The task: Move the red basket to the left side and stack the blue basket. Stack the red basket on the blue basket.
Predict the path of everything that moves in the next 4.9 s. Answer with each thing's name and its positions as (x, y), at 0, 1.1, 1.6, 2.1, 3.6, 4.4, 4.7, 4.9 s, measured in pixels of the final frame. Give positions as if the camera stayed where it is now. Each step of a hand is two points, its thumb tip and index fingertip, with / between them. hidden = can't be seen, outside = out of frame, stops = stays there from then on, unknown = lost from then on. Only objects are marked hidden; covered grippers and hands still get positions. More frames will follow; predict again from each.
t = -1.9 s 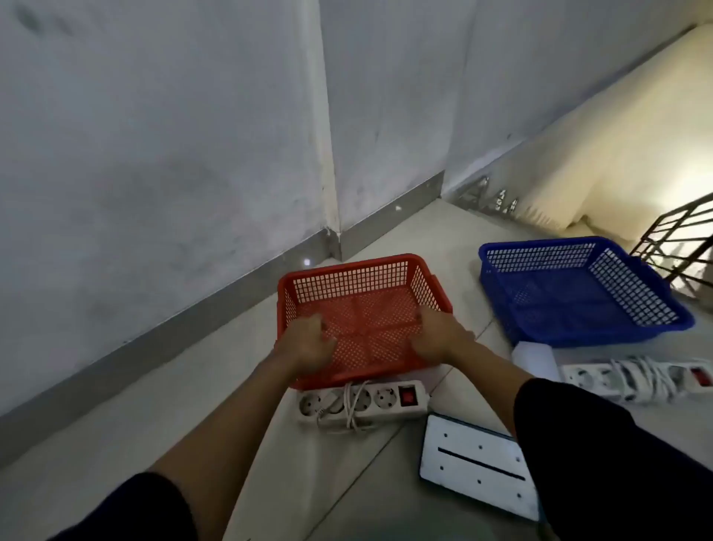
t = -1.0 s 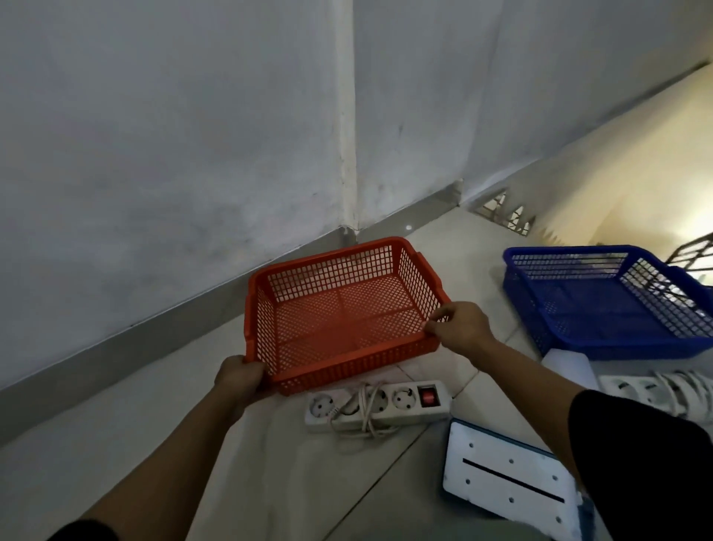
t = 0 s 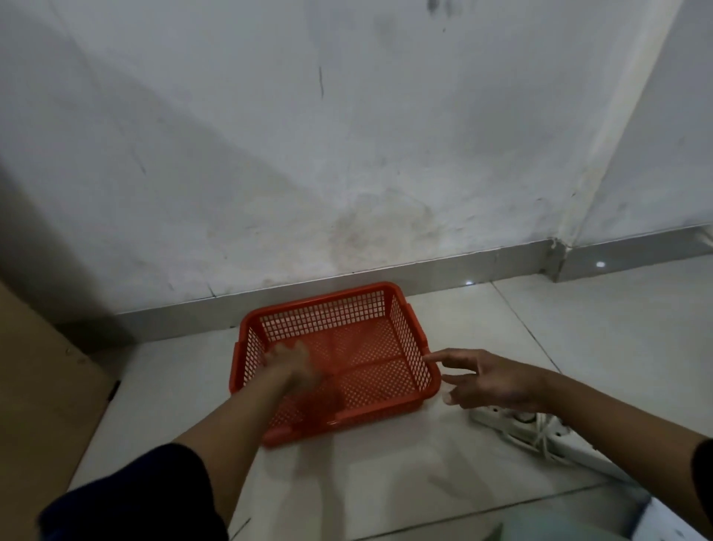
blue plastic basket: hidden outside outside (530, 270) (295, 389) stops
left hand: (328, 372)/(292, 340) (666, 409)/(665, 403) (640, 380)/(629, 374) (420, 313)/(428, 317) (352, 363)/(325, 357) outside unknown
right hand: (443, 403)/(420, 361) outside outside (553, 312)/(557, 299) (454, 403)/(433, 357) outside unknown

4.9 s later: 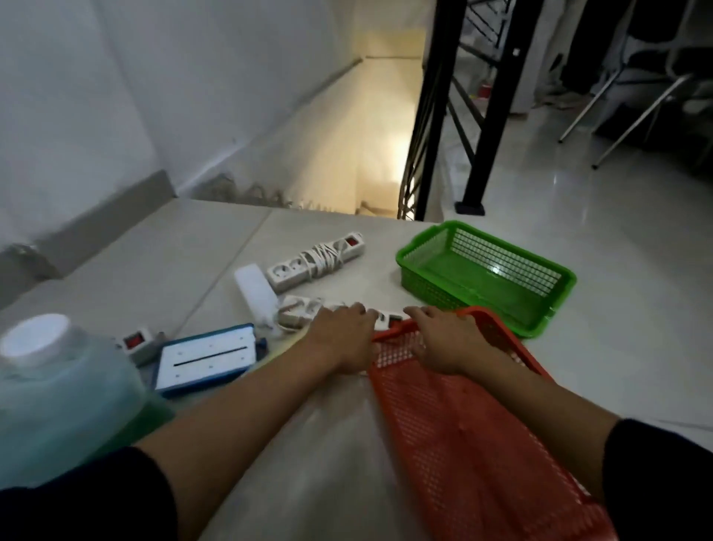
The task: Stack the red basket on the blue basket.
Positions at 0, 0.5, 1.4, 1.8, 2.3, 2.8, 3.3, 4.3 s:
red plastic basket: (479, 435) (482, 444) (262, 202) outside outside outside outside outside
left hand: (381, 339)/(374, 311) (401, 370)/(357, 344) (182, 234)/(141, 236) outside outside unknown
right hand: (408, 342)/(404, 303) (457, 374)/(466, 349) (347, 247)/(390, 189) (107, 184)/(120, 182) outside outside outside outside

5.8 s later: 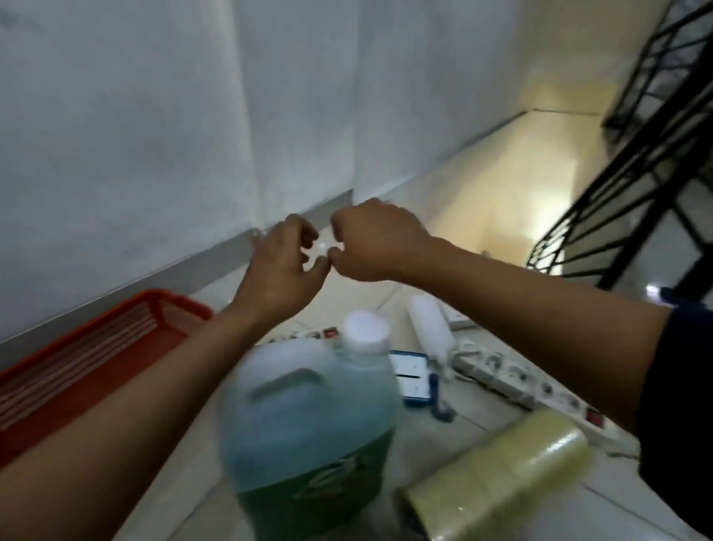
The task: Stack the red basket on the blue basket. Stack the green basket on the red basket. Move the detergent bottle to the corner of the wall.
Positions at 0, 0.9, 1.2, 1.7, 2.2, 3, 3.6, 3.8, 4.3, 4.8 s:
green plastic basket: hidden outside (705, 355) (492, 174) (110, 217) (96, 344) (106, 378) (107, 384) (98, 399) (98, 399)
jug of green detergent: (312, 435) (312, 435) (312, 435) (312, 435) (312, 435) (312, 435) (312, 435) (312, 435) (312, 435) (346, 442)
left hand: (330, 255)/(317, 236) (611, 433)/(597, 411) (620, 394)/(617, 354) (465, 243)/(474, 235) (68, 303)/(78, 296) (73, 413)/(83, 391) (115, 452)/(108, 440) (100, 460)/(109, 438) (229, 322)/(240, 341) (232, 316)/(233, 350)
right hand: (328, 251)/(337, 237) outside/(709, 433) (712, 401)/(699, 382) (547, 259)/(530, 247) (177, 273)/(186, 250) (166, 396)/(169, 366) (172, 380)/(183, 356) (172, 386)/(180, 357) (173, 383)/(233, 360) (271, 368)/(277, 356)

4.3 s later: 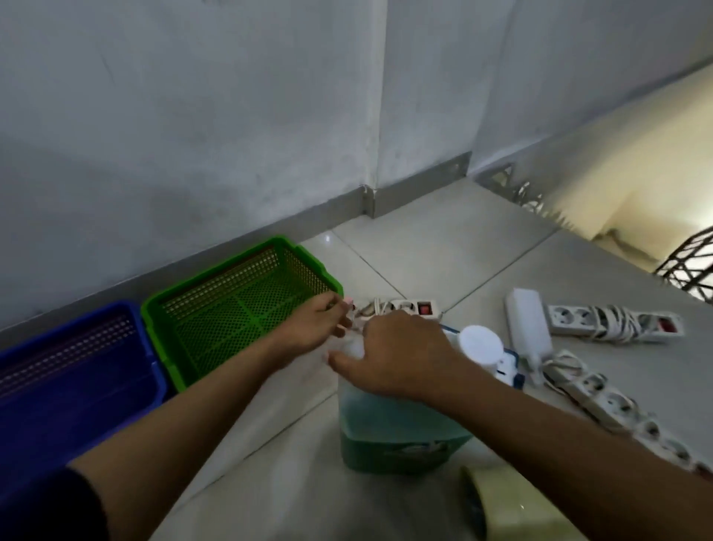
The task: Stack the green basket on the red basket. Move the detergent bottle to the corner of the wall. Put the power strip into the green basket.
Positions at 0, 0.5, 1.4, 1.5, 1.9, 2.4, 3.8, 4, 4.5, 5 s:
jug of green detergent: (412, 407) (426, 396) (353, 165) (350, 176) (342, 186) (342, 190) (352, 196) stops
white power strip: (396, 310) (396, 310) (396, 310) (396, 310) (396, 310) (396, 310) (396, 310) (388, 316) (398, 284) (289, 270)
left hand: (351, 298)/(356, 314) (367, 313)/(358, 332) (370, 145)/(346, 152) (371, 157)/(344, 165) (342, 174)/(321, 176) (350, 180)/(325, 180) (357, 319)/(362, 292) (327, 323)/(331, 294) (333, 322)/(323, 273) (247, 303)/(235, 281)
right hand: (317, 353)/(354, 337) (387, 358)/(388, 341) (355, 145)/(350, 142) (357, 157)/(348, 158) (336, 144)/(325, 138) (330, 146)/(340, 136) (379, 332)/(366, 284) (384, 338)/(372, 296) (390, 309)/(384, 273) (284, 297)/(264, 253)

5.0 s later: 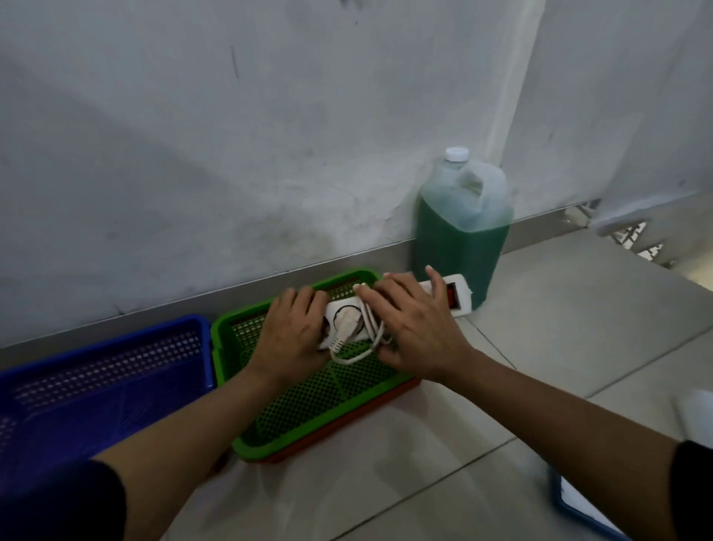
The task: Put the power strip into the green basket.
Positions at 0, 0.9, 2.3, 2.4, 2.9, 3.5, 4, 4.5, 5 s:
white power strip: (384, 312) (359, 373) stops
long white power strip: hidden hidden outside outside (440, 342) (329, 339) (302, 361) stops
left hand: (330, 347)/(321, 316) (375, 347)/(362, 320) outside (689, 480)/(690, 386) (417, 374)/(394, 307) (308, 370)/(282, 340) (345, 336)/(323, 311) outside outside
right hand: (378, 348)/(363, 287) (436, 385)/(427, 349) outside (669, 455)/(671, 379) (433, 363)/(431, 311) (390, 368)/(398, 371) (434, 379)/(428, 346) outside outside

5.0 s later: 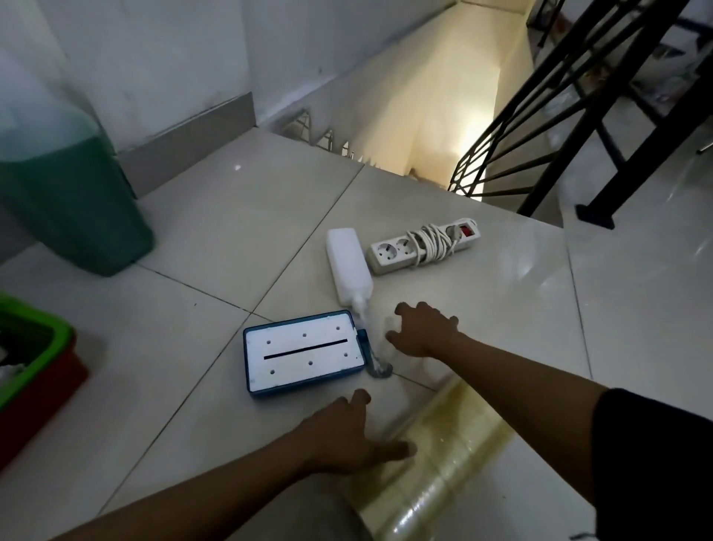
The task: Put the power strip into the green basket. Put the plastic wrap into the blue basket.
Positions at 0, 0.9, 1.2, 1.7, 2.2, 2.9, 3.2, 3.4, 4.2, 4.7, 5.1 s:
white power strip with coiled cord: (424, 244) (430, 244) (368, 234) (77, 274) outside outside outside stops
roll of yellowish plastic wrap: (435, 463) (435, 463) (435, 463) hidden hidden hidden hidden hidden (435, 459) (320, 422) (101, 426)
left hand: (418, 448)/(374, 392) (348, 305)/(337, 303) (310, 258)/(314, 271) (53, 307)/(37, 295) outside outside outside (100, 341)/(97, 297) (434, 533)/(388, 441) (297, 489)/(277, 380) (63, 535)/(8, 415)
right hand: (386, 332)/(400, 310) (381, 248)/(399, 260) (328, 251)/(355, 261) (19, 381)/(28, 335) outside outside outside (60, 335)/(61, 315) (474, 501)/(392, 420) (332, 468)/(275, 384) (100, 497)/outside

